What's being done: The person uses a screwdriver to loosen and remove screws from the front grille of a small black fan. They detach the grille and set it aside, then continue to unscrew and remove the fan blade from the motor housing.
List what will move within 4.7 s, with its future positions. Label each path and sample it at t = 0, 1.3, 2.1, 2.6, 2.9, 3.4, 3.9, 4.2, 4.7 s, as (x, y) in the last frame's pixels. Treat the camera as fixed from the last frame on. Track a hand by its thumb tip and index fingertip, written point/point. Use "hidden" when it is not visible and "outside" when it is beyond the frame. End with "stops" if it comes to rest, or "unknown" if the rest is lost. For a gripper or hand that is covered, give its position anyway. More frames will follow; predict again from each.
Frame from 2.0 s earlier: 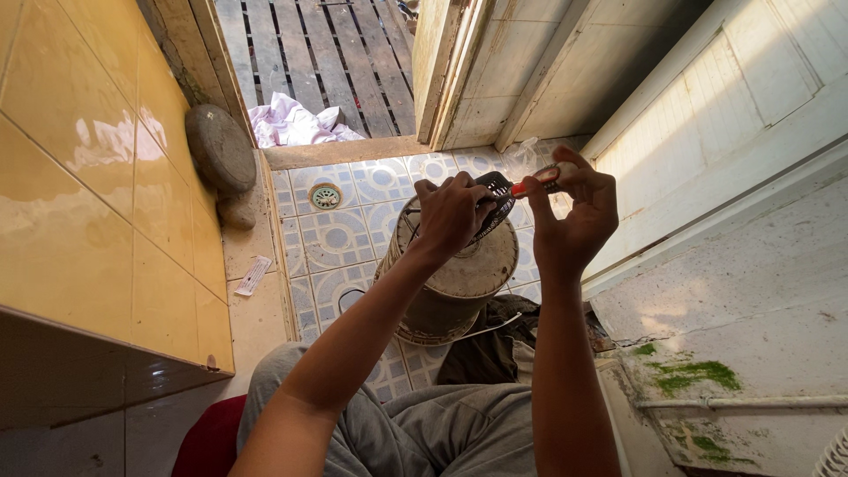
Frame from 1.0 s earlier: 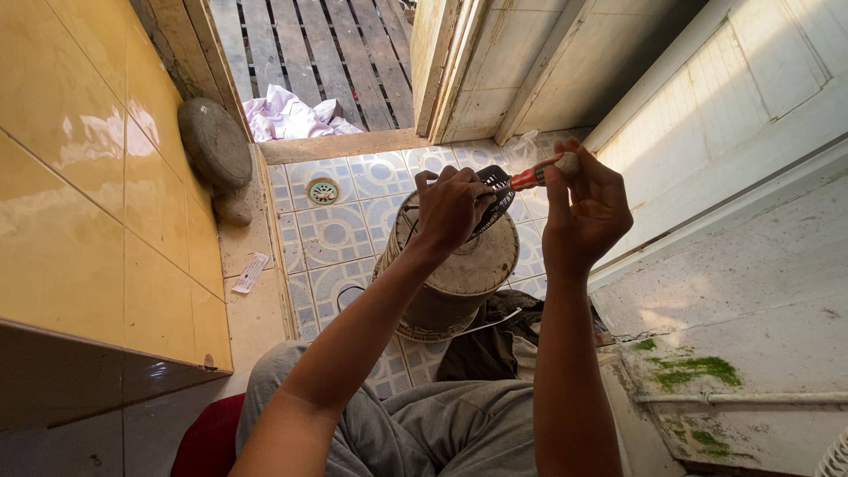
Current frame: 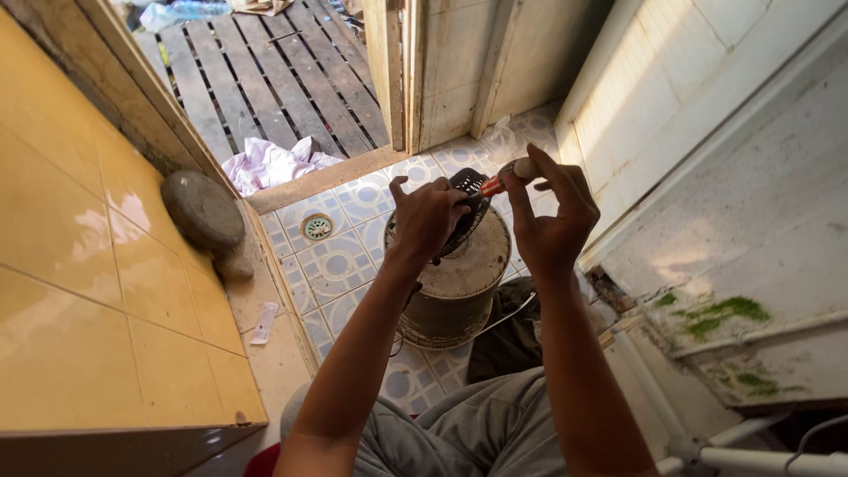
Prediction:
red-handled screwdriver: (501, 182) (493, 181) (484, 181) (485, 191) (493, 188) (491, 185) (480, 180) (476, 181) (454, 178)
right hand: (508, 173)/(530, 146) (501, 172)/(539, 141) (485, 167)/(521, 148) (505, 164)/(527, 157) (505, 178)/(527, 159) (512, 167)/(527, 157) (505, 180)/(518, 147) (494, 172)/(513, 140) (461, 170)/(480, 132)

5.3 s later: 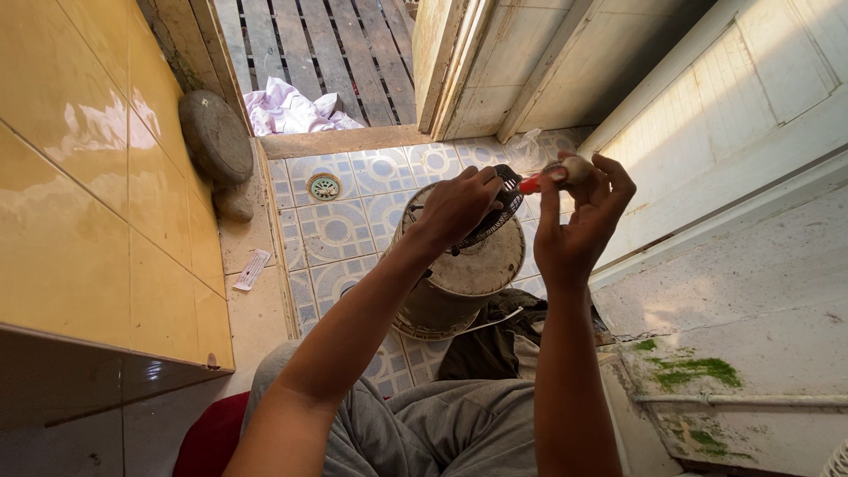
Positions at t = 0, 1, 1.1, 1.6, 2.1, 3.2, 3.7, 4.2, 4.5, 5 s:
red-handled screwdriver: (541, 182) (543, 186) (543, 180) (542, 187) (537, 186) (554, 189) (538, 202) (590, 200) (581, 236) (548, 258)
left hand: (503, 209)/(493, 190) (504, 208)/(488, 188) (504, 209)/(488, 187) (502, 208)/(487, 185) (500, 209)/(483, 186) (504, 209)/(497, 193) (501, 201)/(498, 196) (508, 220)/(496, 205) (496, 240)/(488, 187) (490, 238)/(465, 208)
right hand: (548, 179)/(594, 157) (538, 178)/(577, 153) (542, 180)/(593, 147) (545, 176)/(571, 152) (543, 177)/(566, 161) (556, 183)/(587, 161) (507, 202)/(521, 191) (551, 195)/(561, 187) (562, 218)/(563, 218) (535, 243)/(534, 242)

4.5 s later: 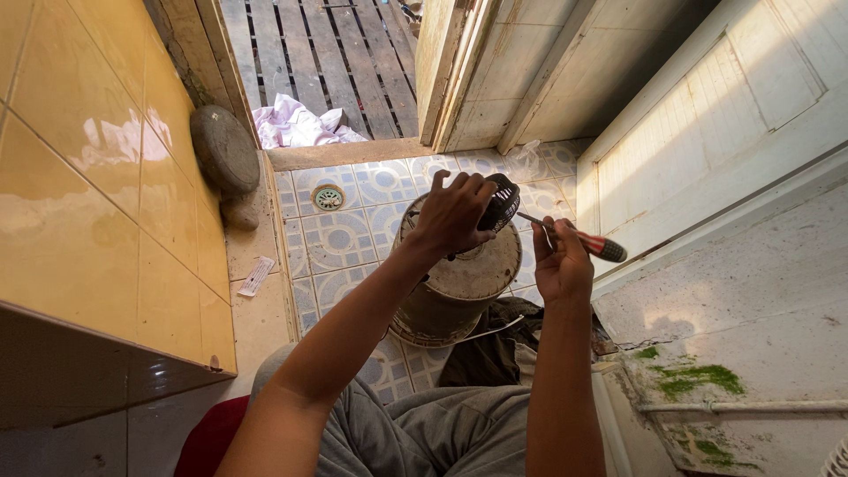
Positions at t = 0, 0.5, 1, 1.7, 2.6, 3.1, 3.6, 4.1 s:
small black fan: (489, 209) (488, 196) (480, 190) (464, 207) (483, 222) (481, 228) (480, 230) (477, 221)
red-handled screwdriver: (578, 238) (547, 261) (565, 267) (572, 243) (582, 231) (567, 206) (564, 210) (587, 206)
left hand: (495, 241)/(487, 189) (490, 239)/(465, 211) (480, 191)/(449, 191) (417, 215)/(429, 212) (442, 216)/(454, 229) (447, 215)/(452, 221) (464, 209)/(464, 205) (513, 274)/(491, 216)
right hand: (559, 221)/(560, 221) (534, 246)/(533, 246) (555, 252)/(553, 252) (575, 231)/(573, 234) (568, 212)/(566, 210) (544, 194)/(546, 192) (542, 196)/(545, 195) (555, 191)/(564, 189)

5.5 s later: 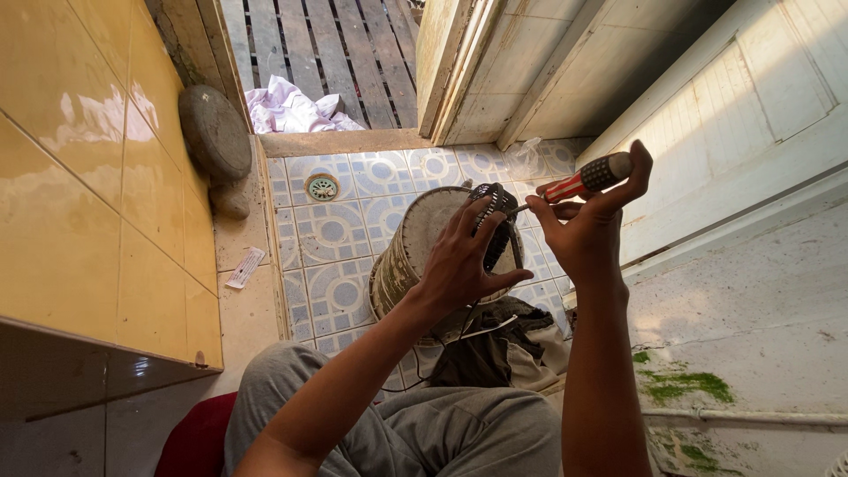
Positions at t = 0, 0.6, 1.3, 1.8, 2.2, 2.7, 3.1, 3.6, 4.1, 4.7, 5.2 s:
red-handled screwdriver: (566, 188) (559, 175) (538, 169) (548, 181) (549, 179) (556, 175) (556, 177) (552, 182) (557, 176) (564, 175) (565, 176)
left hand: (530, 280)/(502, 212) (525, 274)/(497, 208) (501, 264)/(483, 196) (493, 267)/(498, 216) (494, 270)/(499, 219) (496, 270)/(500, 213) (497, 269)/(499, 213) (494, 263)/(499, 212) (492, 256)/(500, 210) (494, 257)/(503, 208) (496, 266)/(504, 211)
right hand: (537, 197)/(636, 147) (564, 138)/(608, 128) (548, 151)/(580, 136) (552, 165)/(578, 138) (558, 170)/(572, 136) (580, 153)/(602, 129) (576, 150)/(592, 130) (575, 168)/(583, 140) (584, 159)/(594, 132) (588, 145)/(604, 127) (600, 150)/(606, 125)

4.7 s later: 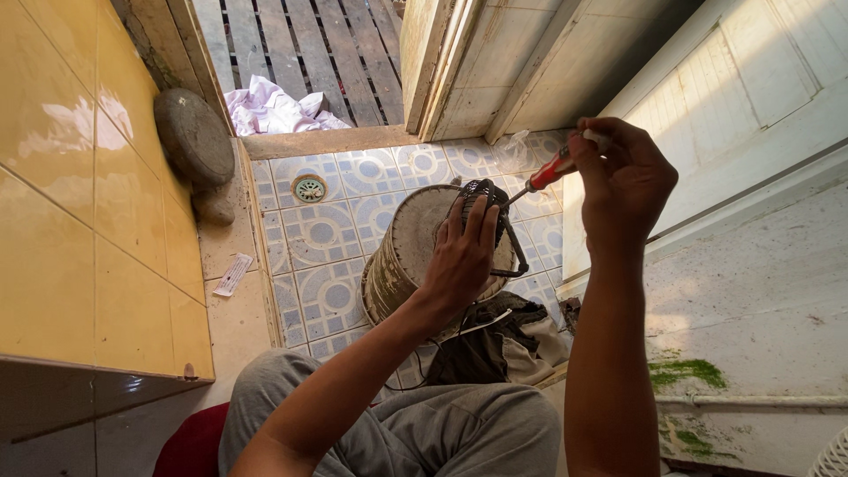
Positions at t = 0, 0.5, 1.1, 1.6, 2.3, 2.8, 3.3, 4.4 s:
right hand: (575, 140)/(590, 122) (587, 145)/(592, 119) (583, 136)/(603, 106) (597, 133)/(604, 108) (598, 142)/(608, 116) (584, 136)/(618, 118) (581, 130)/(609, 104) (559, 142)/(612, 117)

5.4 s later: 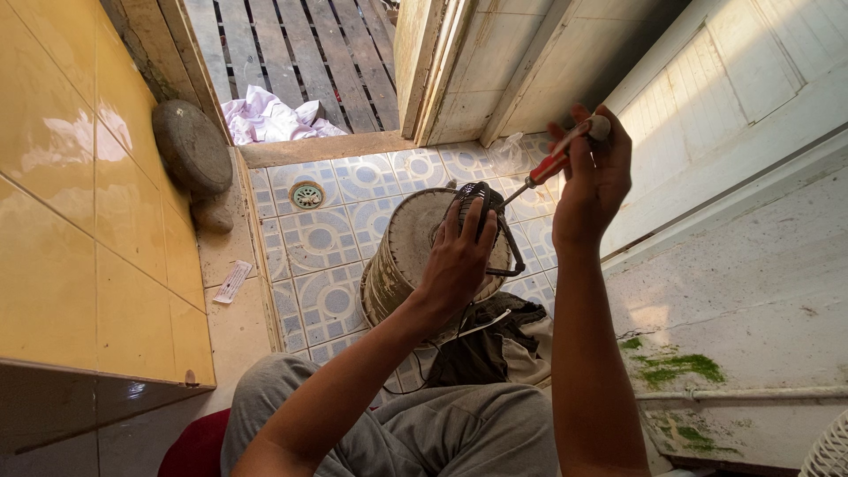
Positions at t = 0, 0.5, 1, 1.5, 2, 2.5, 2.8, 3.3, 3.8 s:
left hand: (478, 260)/(491, 212) (488, 274)/(491, 212) (489, 278)/(493, 213) stops
right hand: (583, 137)/(602, 106) (581, 141)/(591, 131) (589, 147)/(577, 124) (603, 153)/(584, 123) (583, 142)/(578, 141) (589, 147)/(573, 134) (588, 145)/(576, 145) (589, 151)/(569, 127) (591, 148)/(570, 116)

